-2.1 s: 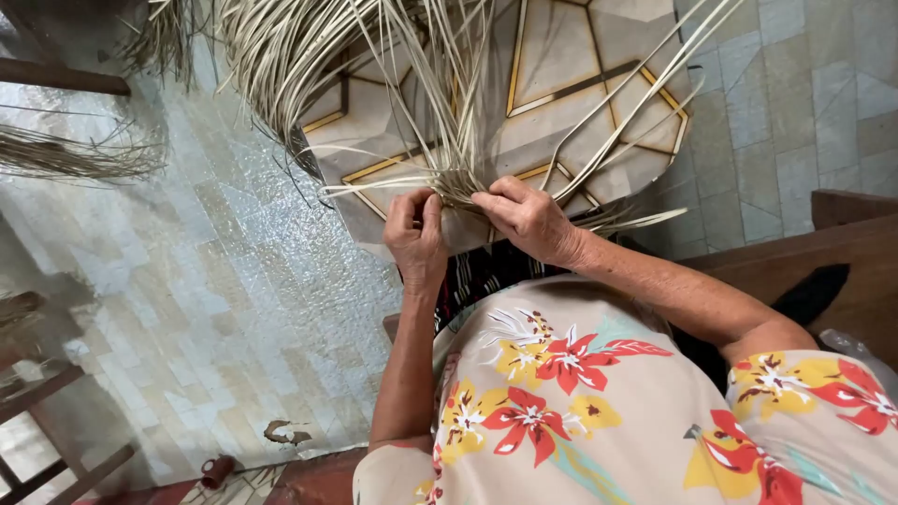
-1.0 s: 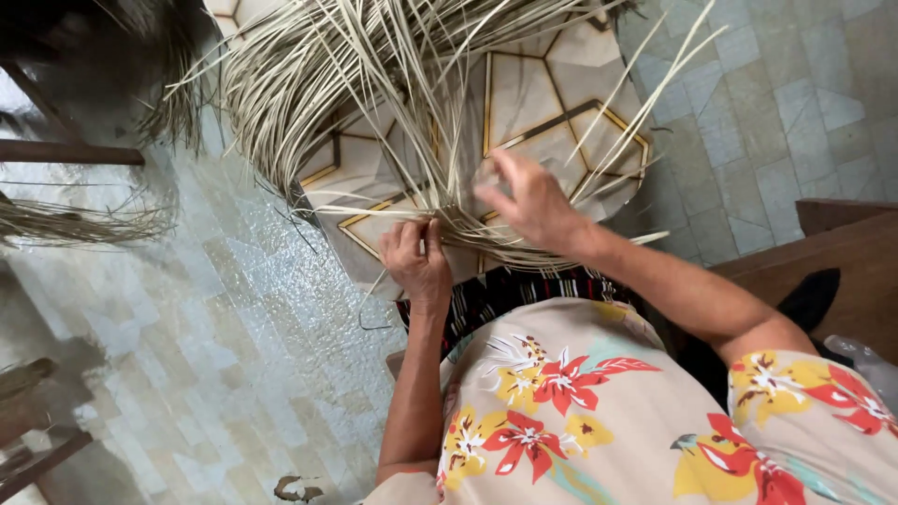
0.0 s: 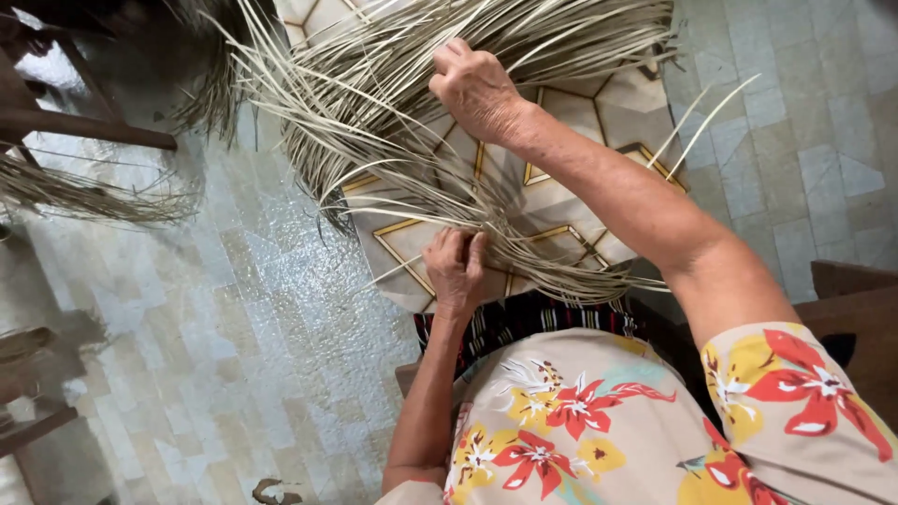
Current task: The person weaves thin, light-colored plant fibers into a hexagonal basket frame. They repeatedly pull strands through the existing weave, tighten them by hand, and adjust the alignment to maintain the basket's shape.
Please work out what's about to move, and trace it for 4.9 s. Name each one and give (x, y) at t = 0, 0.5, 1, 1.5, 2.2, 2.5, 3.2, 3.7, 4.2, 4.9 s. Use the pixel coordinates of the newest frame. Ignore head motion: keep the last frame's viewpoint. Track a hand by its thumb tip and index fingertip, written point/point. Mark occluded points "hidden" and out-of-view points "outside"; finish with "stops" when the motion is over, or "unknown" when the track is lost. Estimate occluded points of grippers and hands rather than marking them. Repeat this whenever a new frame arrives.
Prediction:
partly woven bunch of pale fibers: (488, 233) (488, 236) (493, 240) (499, 266) (499, 266) (499, 266) (499, 266) (499, 266) (512, 263) (485, 258)
single pale fiber strand: hidden hidden (506, 103) (407, 235) (507, 247) (563, 253) (478, 262) (498, 242) (486, 238) (494, 216)
left hand: (483, 235)/(476, 241) (492, 238)/(478, 244) (466, 246)/(473, 260) (408, 321)/(452, 281) (369, 191)/(369, 188) (328, 196)/(324, 194) (464, 270)/(480, 257) (458, 296)/(459, 296) (476, 281)/(476, 285) (474, 270)/(475, 276)
right hand: (450, 84)/(458, 94) (444, 102)/(451, 114) (397, 195)/(411, 188) (410, 319)/(436, 307) (658, 304)/(650, 304) (787, 311)/(789, 315) (482, 268)/(483, 266) (544, 190)/(559, 196) (517, 287)/(523, 254) (468, 274)/(467, 273)

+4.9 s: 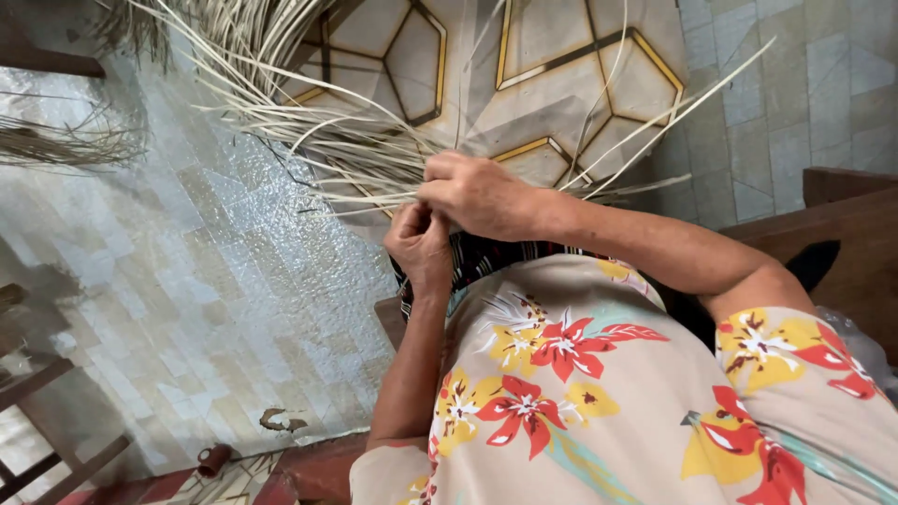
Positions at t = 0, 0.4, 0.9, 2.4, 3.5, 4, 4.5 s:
partly woven bunch of pale fibers: (442, 182) (437, 184) (443, 172) (439, 175) (442, 160) (441, 154) (448, 162)
single pale fiber strand: (459, 133) (440, 138) (446, 139) hidden hidden hidden hidden
left hand: (439, 198)/(440, 205) (429, 191)/(435, 191) (433, 184)/(433, 184) (436, 181)/(437, 185) (441, 168)/(440, 168) (435, 166)/(437, 171) (426, 167)/(437, 174)
right hand: (431, 203)/(429, 201) (443, 202)/(457, 202) (455, 194)/(458, 194) (445, 203)/(444, 188) (455, 179)/(470, 173) (453, 179)/(456, 179) (441, 138)/(440, 146)

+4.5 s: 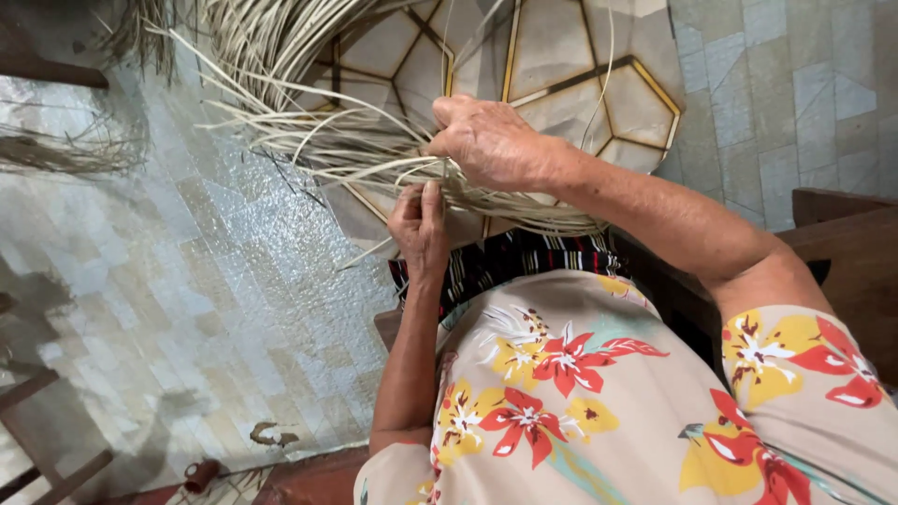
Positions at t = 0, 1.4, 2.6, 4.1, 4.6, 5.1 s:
partly woven bunch of pale fibers: (456, 182) (480, 197) (460, 199) stops
single pale fiber strand: hidden hidden hidden (507, 169) (528, 102) (517, 109)
left hand: (432, 186)/(442, 192) (241, 149)/(225, 168) (393, 207)/(407, 221) (255, 96)/(282, 90) (241, 102)/(155, 118) (446, 203)/(443, 197)
right hand: (447, 158)/(446, 166) (508, 213)/(506, 215) outside (723, 231)/(718, 240) (708, 186)/(697, 168) (456, 196)/(471, 197)

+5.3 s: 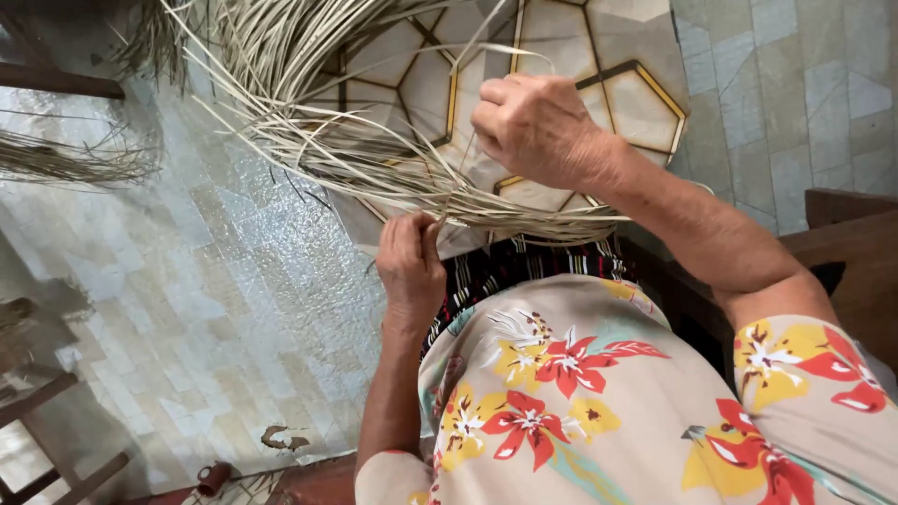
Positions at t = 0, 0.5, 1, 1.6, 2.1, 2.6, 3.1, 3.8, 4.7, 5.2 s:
partly woven bunch of pale fibers: (470, 205) (470, 205) (470, 205) (470, 205) (470, 205) (459, 206) (452, 198) (434, 198) (436, 203) (446, 206)
single pale fiber strand: (466, 161) (483, 113) (451, 256) (486, 182) (440, 173) (447, 183) (445, 173) (472, 252) (473, 251) hidden
left hand: (433, 222)/(433, 223) (435, 253)/(457, 247) (257, 154)/(263, 161) (287, 153)/(226, 162) (444, 223)/(445, 222) (433, 217)/(434, 213) (436, 209)/(439, 208) (426, 209)/(433, 216) (432, 209)/(436, 214) (441, 212)/(443, 227)
right hand: (477, 140)/(492, 143) (453, 177)/(465, 189) (624, 312)/(613, 310) (642, 234)/(636, 227) (482, 171)/(488, 175) (468, 216)/(474, 212) (459, 213)/(468, 207) (433, 214)/(418, 214) (434, 209)/(440, 219) (340, 190)/(345, 196)

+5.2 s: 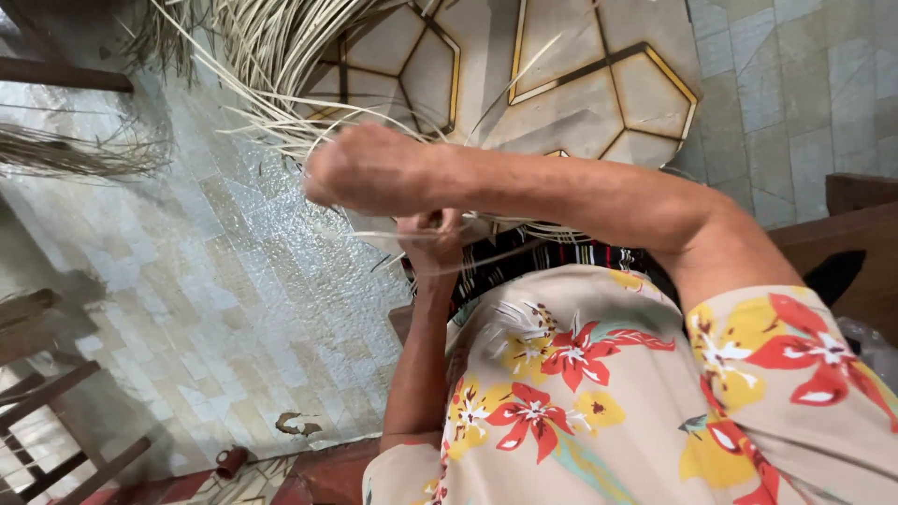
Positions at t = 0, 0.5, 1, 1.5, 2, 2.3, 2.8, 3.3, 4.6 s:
partly woven bunch of pale fibers: (449, 196) (461, 198) (448, 195) (453, 188) (466, 193) (466, 204) (468, 221) (486, 190) (470, 181)
left hand: (444, 202)/(446, 218) (434, 196)/(437, 209) (434, 198)/(440, 206) (437, 190)/(439, 214) (451, 192)/(444, 217) (428, 197)/(434, 225) (380, 206)/(401, 207) unknown
right hand: (342, 181)/(346, 187) (572, 119)/(583, 114) (442, 175)/(456, 186) (470, 207)/(476, 202) (475, 251)/(474, 205) (492, 238)/(488, 191) (495, 222)/(485, 218) (522, 199)/(514, 200) (487, 200)/(482, 196)

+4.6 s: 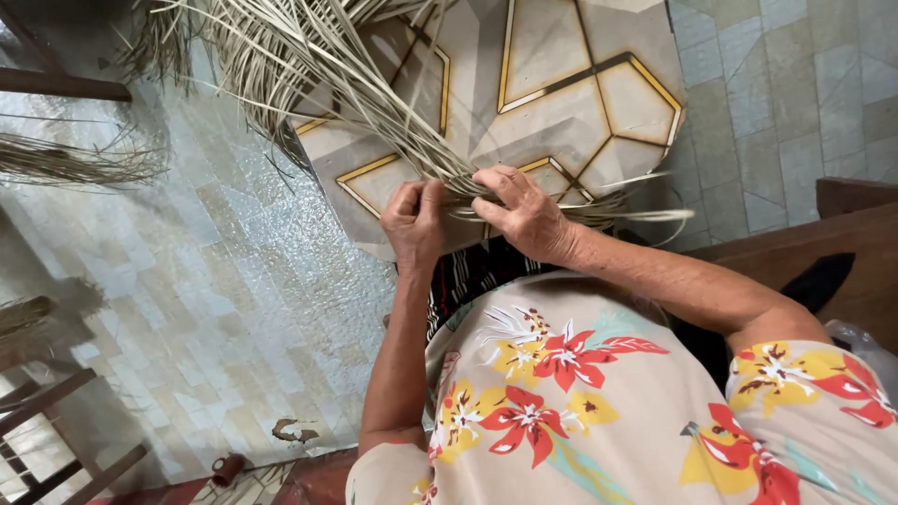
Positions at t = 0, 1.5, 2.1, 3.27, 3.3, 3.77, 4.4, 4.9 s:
partly woven bunch of pale fibers: (460, 188) (447, 187) (460, 192) (449, 212) stops
single pale fiber strand: hidden hidden (544, 74) (453, 221) (459, 221) (507, 206) (444, 130) (519, 109)
left hand: (447, 181)/(438, 187) (418, 166)/(418, 202) (422, 169)/(411, 170) (266, 170)/(279, 188) (264, 169)/(276, 186) (213, 177)/(209, 184) (433, 215)/(437, 207) (416, 217)/(419, 219)
right hand: (478, 207)/(472, 202) outside (567, 82)/(575, 89) (641, 250)/(629, 250) (650, 250)/(637, 249) (771, 224)/(772, 226) (448, 219)/(451, 218) (442, 195)/(451, 202)

